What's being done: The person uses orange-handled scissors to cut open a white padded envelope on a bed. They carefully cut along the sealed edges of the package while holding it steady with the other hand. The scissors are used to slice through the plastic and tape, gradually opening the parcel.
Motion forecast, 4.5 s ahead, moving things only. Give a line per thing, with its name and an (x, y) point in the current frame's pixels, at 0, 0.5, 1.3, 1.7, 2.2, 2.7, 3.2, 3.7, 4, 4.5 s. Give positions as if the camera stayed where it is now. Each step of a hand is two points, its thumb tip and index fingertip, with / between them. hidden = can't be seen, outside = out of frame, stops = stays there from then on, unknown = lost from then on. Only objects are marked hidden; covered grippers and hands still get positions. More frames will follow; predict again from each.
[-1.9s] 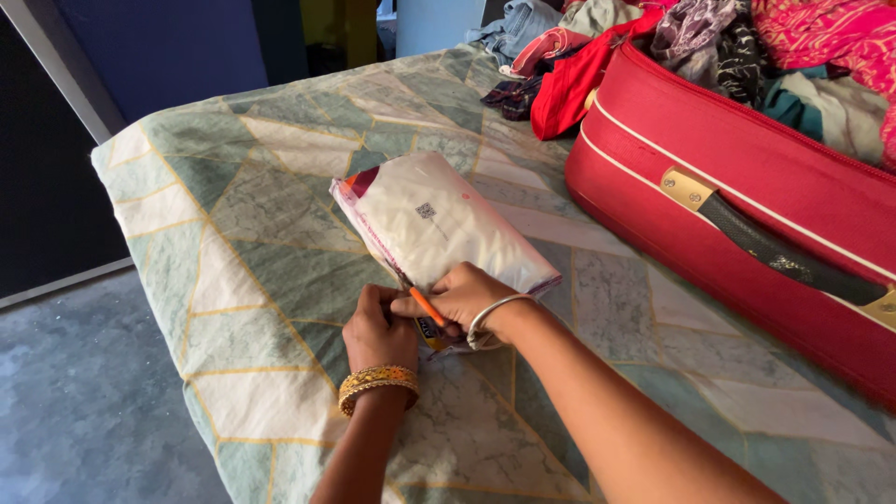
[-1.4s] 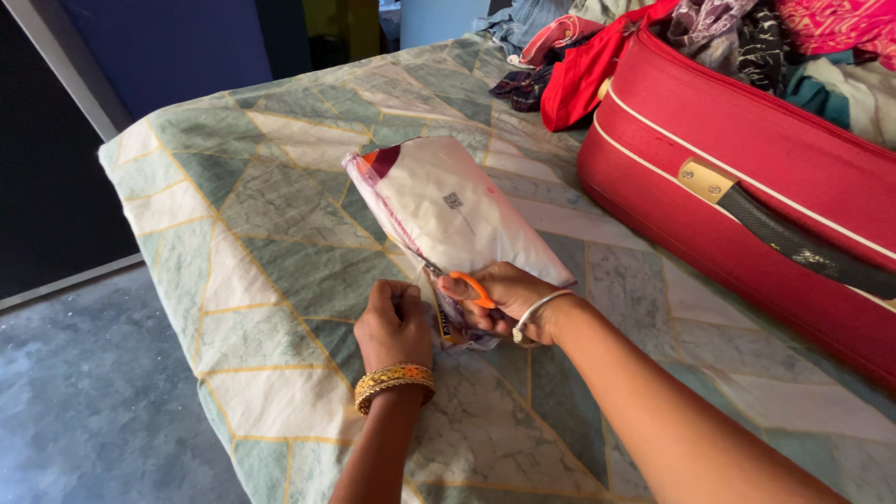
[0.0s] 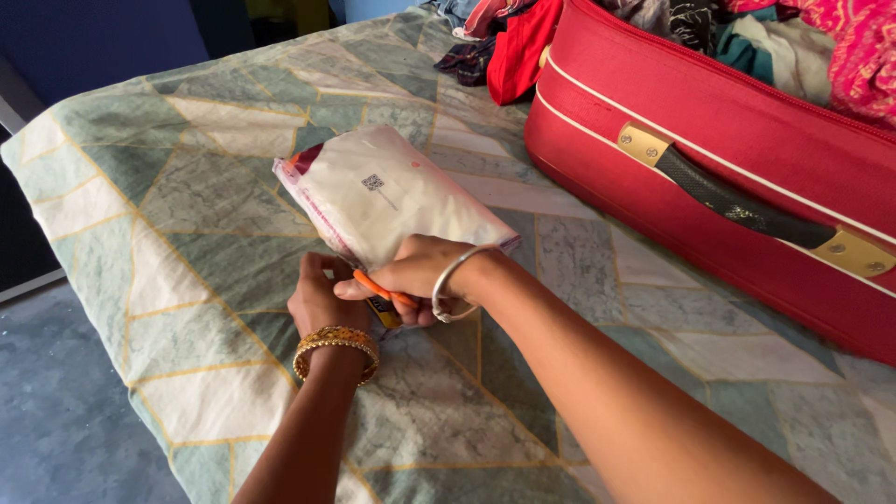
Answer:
orange-handled scissors: (367, 281) (387, 277) (350, 274) (363, 272) (361, 265) (365, 265) (372, 252) (372, 265) (370, 270) (366, 278)
left hand: (350, 268)/(338, 271) (338, 259)/(341, 267) (354, 272)/(344, 266) (350, 270)/(345, 265) (353, 279)/(349, 270) (351, 268)/(305, 236) (329, 258)/(325, 256) (333, 262)/(330, 268) stops
right hand: (343, 295)/(414, 312) (369, 295)/(428, 305) (334, 294)/(406, 298) (344, 293)/(410, 296) (340, 287)/(406, 290) (360, 286)/(422, 300) (358, 275)/(416, 278) (352, 281)/(407, 283) (354, 291)/(425, 290) (354, 301)/(421, 309)

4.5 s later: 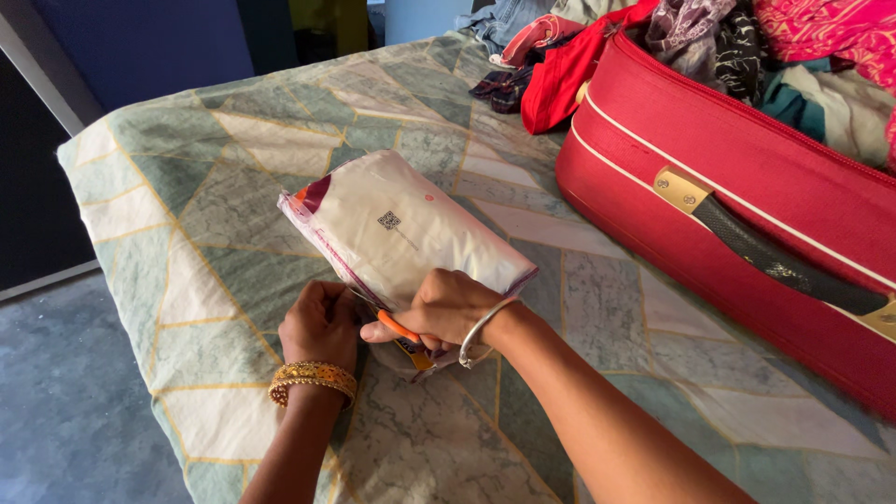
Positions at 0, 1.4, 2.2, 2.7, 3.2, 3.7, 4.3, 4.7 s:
orange-handled scissors: (384, 315) (364, 309) (357, 309) (382, 316) (378, 328) (358, 338) (369, 327) (350, 321)
white padded envelope: (403, 249) (401, 250) (398, 250) (402, 254) (399, 252) (392, 261) stops
left hand: (348, 292)/(344, 294) (351, 296)/(342, 295) (346, 295)/(326, 288) (348, 284)/(326, 279) (338, 283)/(327, 286) (343, 315)/(332, 315) (342, 314)/(333, 320) (347, 323)/(339, 318)
right hand: (370, 339)/(436, 350) (347, 334)/(417, 340) (341, 334)/(406, 349) (370, 338)/(424, 355) (359, 352)/(428, 368) (353, 374)/(416, 354) (365, 359)/(431, 325) (342, 350)/(421, 326)

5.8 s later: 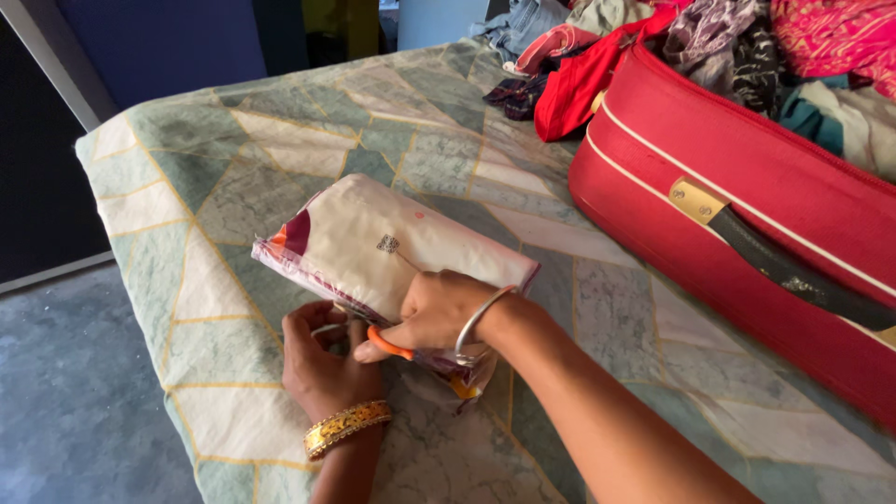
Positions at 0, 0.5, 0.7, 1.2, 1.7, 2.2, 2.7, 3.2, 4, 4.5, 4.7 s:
orange-handled scissors: (372, 330) (365, 297) (388, 279) (401, 284) (408, 281) (409, 285) (382, 337) (380, 326) (381, 330) (363, 317) (363, 314)
left hand: (356, 315)/(333, 310) (345, 311)/(328, 298) (341, 301)/(330, 299) (350, 307)/(327, 295) (355, 308)/(327, 290) (329, 297)/(322, 300) (335, 295)/(328, 306) (339, 298)/(336, 303) (341, 299)/(338, 301) (352, 304)/(335, 306) (350, 305)/(335, 305)
right hand: (370, 362)/(441, 350) (386, 313)/(391, 269) (388, 302)/(405, 261) (384, 319)/(415, 327) (388, 320)/(421, 334) (394, 323)/(412, 334) (384, 369)/(451, 369) (367, 346)/(440, 372) (364, 347)/(442, 368) (348, 338)/(430, 348) (351, 336)/(436, 346)

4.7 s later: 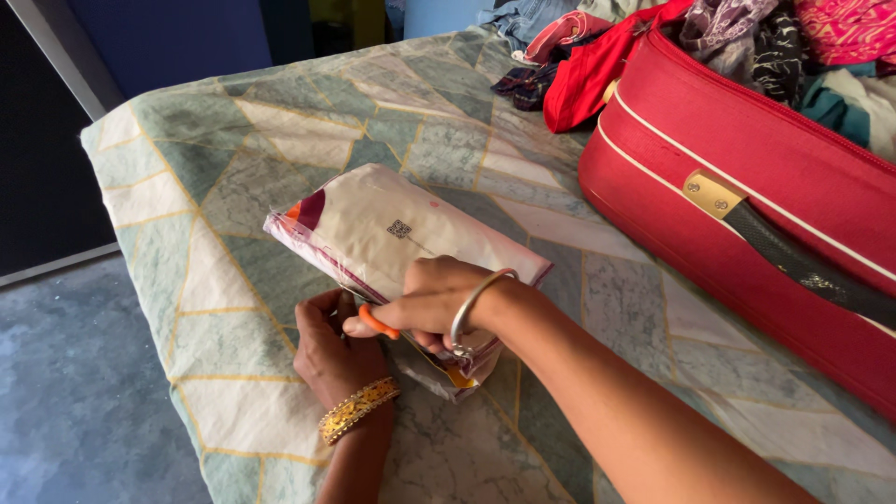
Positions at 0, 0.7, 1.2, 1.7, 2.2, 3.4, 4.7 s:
orange-handled scissors: (365, 312) (374, 310) (381, 314) (366, 307) (384, 314) (371, 314) (369, 310)
right hand: (353, 334)/(440, 345) (370, 337)/(446, 335) (375, 339)/(451, 334) (359, 335)/(436, 328) (377, 341)/(445, 327) (350, 341)/(426, 347) (349, 333)/(421, 331)

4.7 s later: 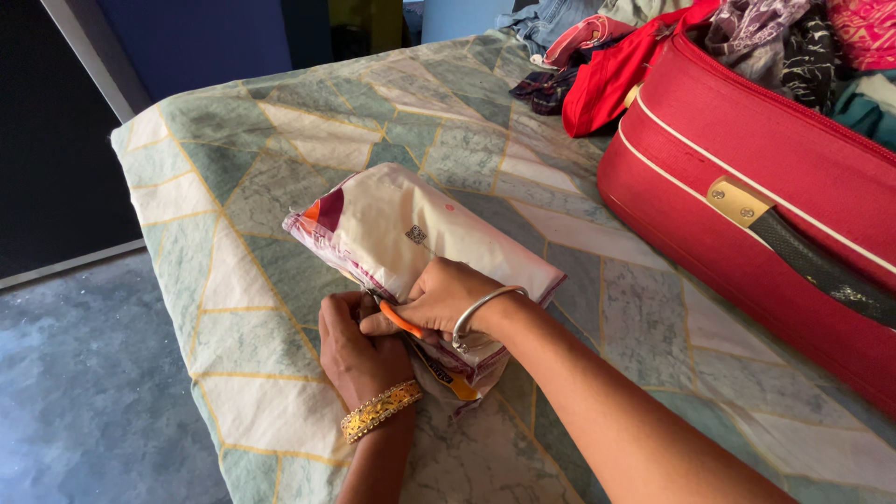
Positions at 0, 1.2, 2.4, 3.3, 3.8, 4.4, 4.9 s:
orange-handled scissors: (388, 309) (379, 319) (391, 313) (364, 305) (376, 313) (377, 311) (393, 328)
left hand: (374, 305)/(361, 307) (383, 307)/(362, 307) (385, 304)/(363, 303) (365, 300)/(350, 300) (361, 299)/(348, 304) (357, 296)/(345, 306) (353, 303)/(329, 263)
right hand: (368, 332)/(438, 331) (359, 342)/(434, 349) (368, 333)/(431, 346) (340, 328)/(423, 341) (358, 337)/(425, 340) (358, 336)/(427, 342) (377, 355)/(456, 361)

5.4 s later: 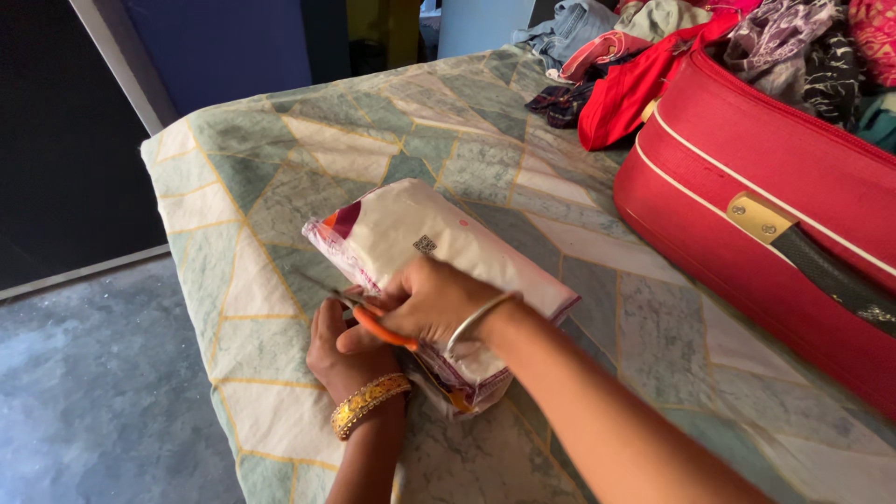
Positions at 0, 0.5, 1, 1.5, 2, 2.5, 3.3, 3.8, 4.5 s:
orange-handled scissors: (364, 312) (407, 343) (414, 338) (423, 336) (421, 342) (408, 329) (406, 340) (390, 322) (384, 325)
left hand: (374, 310)/(360, 300) (352, 302)/(351, 301) (366, 304)/(357, 283) (372, 301)/(359, 291) (369, 304)/(366, 293) (370, 299)/(359, 290) (362, 294)/(358, 301) (373, 303)/(356, 297) (371, 302)/(357, 297)
right hand: (342, 344)/(379, 341) (388, 371)/(461, 379) (396, 361)/(461, 375) (404, 359)/(462, 376) (401, 366)/(471, 381) (388, 353)/(466, 365) (389, 370)/(469, 375) (374, 344)/(456, 358) (367, 350)/(453, 336)

